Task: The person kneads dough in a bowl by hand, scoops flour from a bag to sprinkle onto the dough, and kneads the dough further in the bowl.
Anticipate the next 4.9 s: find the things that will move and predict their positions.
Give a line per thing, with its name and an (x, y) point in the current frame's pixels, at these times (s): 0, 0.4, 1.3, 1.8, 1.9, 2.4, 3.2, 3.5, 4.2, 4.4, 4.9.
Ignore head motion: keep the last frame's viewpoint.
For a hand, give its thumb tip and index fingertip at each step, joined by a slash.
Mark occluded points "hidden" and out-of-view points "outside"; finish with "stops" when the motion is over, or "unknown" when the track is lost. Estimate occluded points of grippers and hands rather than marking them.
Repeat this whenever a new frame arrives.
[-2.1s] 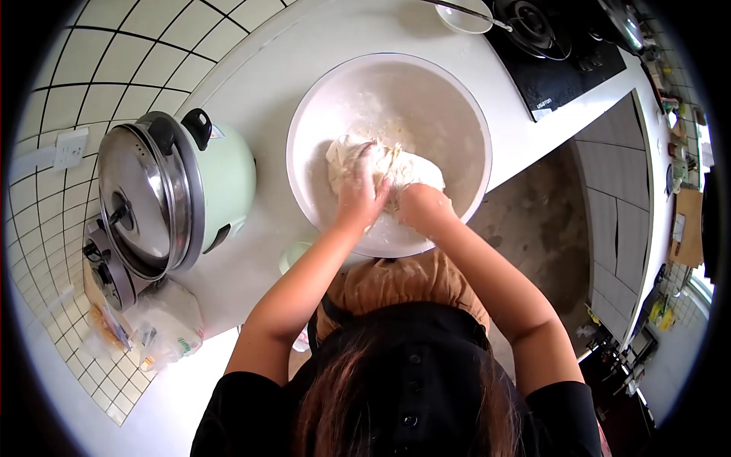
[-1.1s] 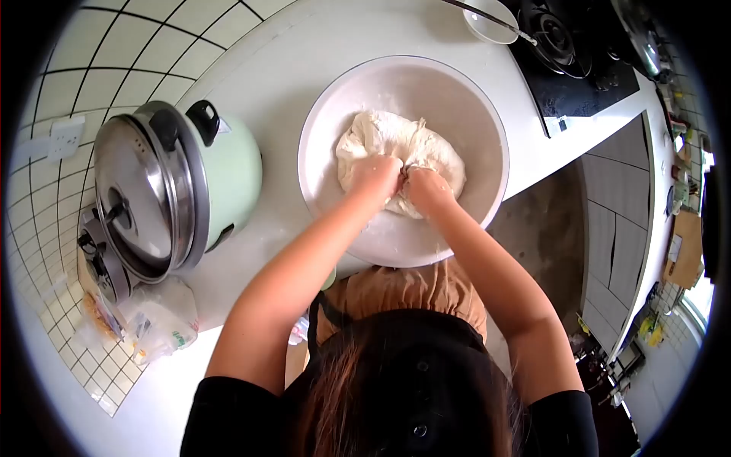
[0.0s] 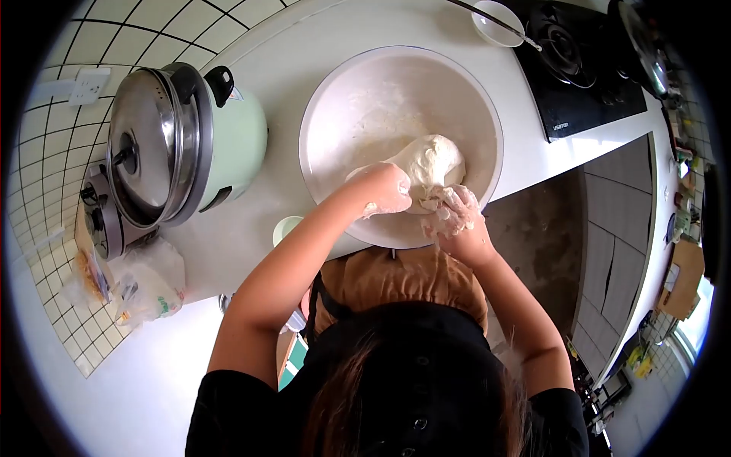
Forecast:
lump of white dough: (418, 169) (407, 163) (401, 141) (408, 150) (413, 148) (409, 173) (411, 179) (412, 154) (408, 149) stops
left hand: (400, 201)/(391, 203) (396, 203)/(394, 201) (387, 173)/(382, 167) (386, 166)/(354, 145) (396, 176)/(363, 158) (378, 191)/(365, 178) (400, 210)/(392, 210) (396, 167)/(392, 167) (404, 148)/(405, 154) (398, 161)/(406, 161) (363, 144)/(361, 148)
right hand: (433, 222)/(428, 205) (427, 205)/(428, 206) (417, 180)/(410, 162) (426, 134)/(429, 119) (421, 125)/(424, 108) (399, 204)/(399, 167) (411, 219)/(411, 218) (417, 165)/(417, 172) (415, 135)/(420, 132) (436, 138)/(428, 133) (440, 159)/(463, 159)

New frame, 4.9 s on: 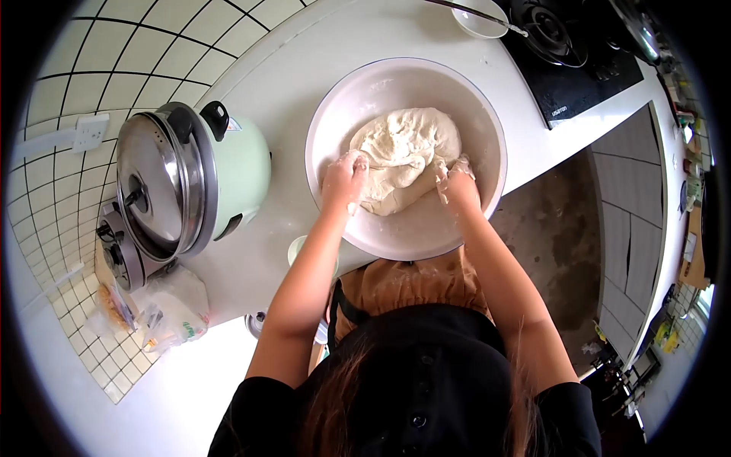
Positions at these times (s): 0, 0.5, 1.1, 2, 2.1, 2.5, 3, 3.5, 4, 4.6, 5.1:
lump of white dough: (402, 158) (400, 157) (399, 191) (406, 208) (405, 209) (405, 210) (403, 209) stops
left hand: (362, 159)/(361, 162) (391, 198)/(395, 215) (397, 139)/(400, 139) (398, 206)/(398, 190) stops
right hand: (440, 163)/(464, 159) (414, 137)/(430, 112) (431, 220)/(413, 189) (417, 157)/(407, 148) (428, 157)/(419, 149) (420, 156)/(408, 140) (404, 162)/(386, 147) (414, 155)/(409, 150) (409, 152)/(396, 135) (409, 156)/(401, 146) (423, 157)/(431, 154)

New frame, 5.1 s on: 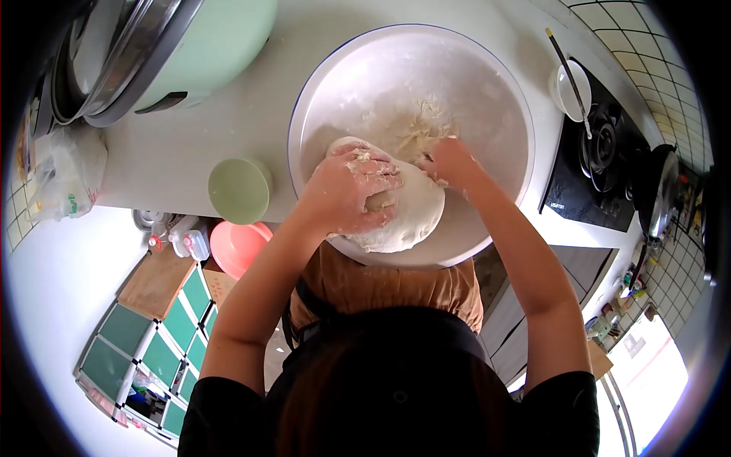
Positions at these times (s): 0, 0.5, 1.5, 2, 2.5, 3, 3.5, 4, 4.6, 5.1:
lump of white dough: (388, 200) (384, 197) (375, 194) (375, 193) (376, 193) (375, 192) (376, 194) (376, 193) (387, 191) (397, 142)
left hand: (387, 205)/(397, 181) (385, 209)/(395, 183) (384, 215)/(392, 189) (388, 214)/(392, 187) (385, 213)/(393, 187) (385, 211)/(392, 185) (383, 208)/(392, 184) (384, 213)/(398, 176) (364, 225)/(408, 186) (405, 103)/(400, 92)
right hand: (425, 155)/(432, 156) (414, 149)/(416, 158) (399, 116)/(398, 121) (376, 136)/(374, 133) (394, 148)/(376, 132) (416, 139)/(406, 117) (404, 143)/(400, 130) (445, 128)/(446, 111) (470, 112)/(470, 98) (416, 216)/(410, 192)

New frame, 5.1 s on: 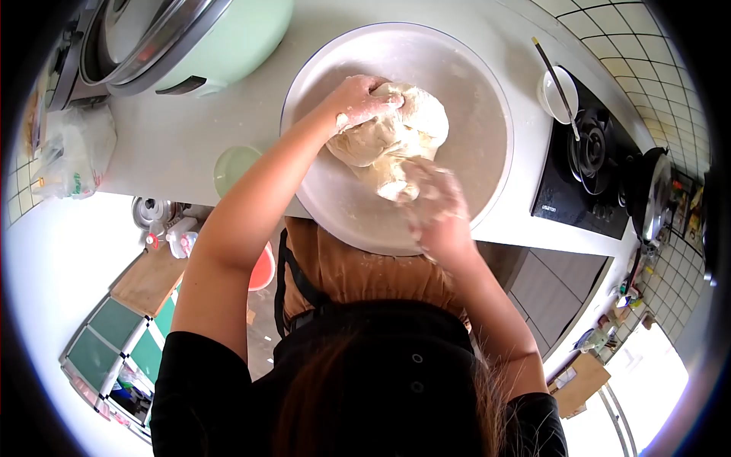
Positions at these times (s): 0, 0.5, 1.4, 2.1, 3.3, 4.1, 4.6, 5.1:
lump of white dough: (392, 137) (387, 140) (387, 142) (389, 143) (396, 150) (396, 176) (388, 155) (397, 142)
left hand: (399, 101)/(395, 93) (397, 103)/(390, 95) (400, 111)/(389, 97) (403, 138)/(393, 88) (391, 145)/(389, 99) (397, 157)/(384, 143) (396, 139)/(392, 115) (368, 71)/(381, 74)
right hand: (407, 200)/(402, 177) (425, 171)/(424, 159) (431, 146)/(437, 131) (416, 147)/(406, 127) (469, 122)/(463, 114) (418, 182)/(425, 159) (401, 143)/(406, 118) (419, 110)/(413, 101)

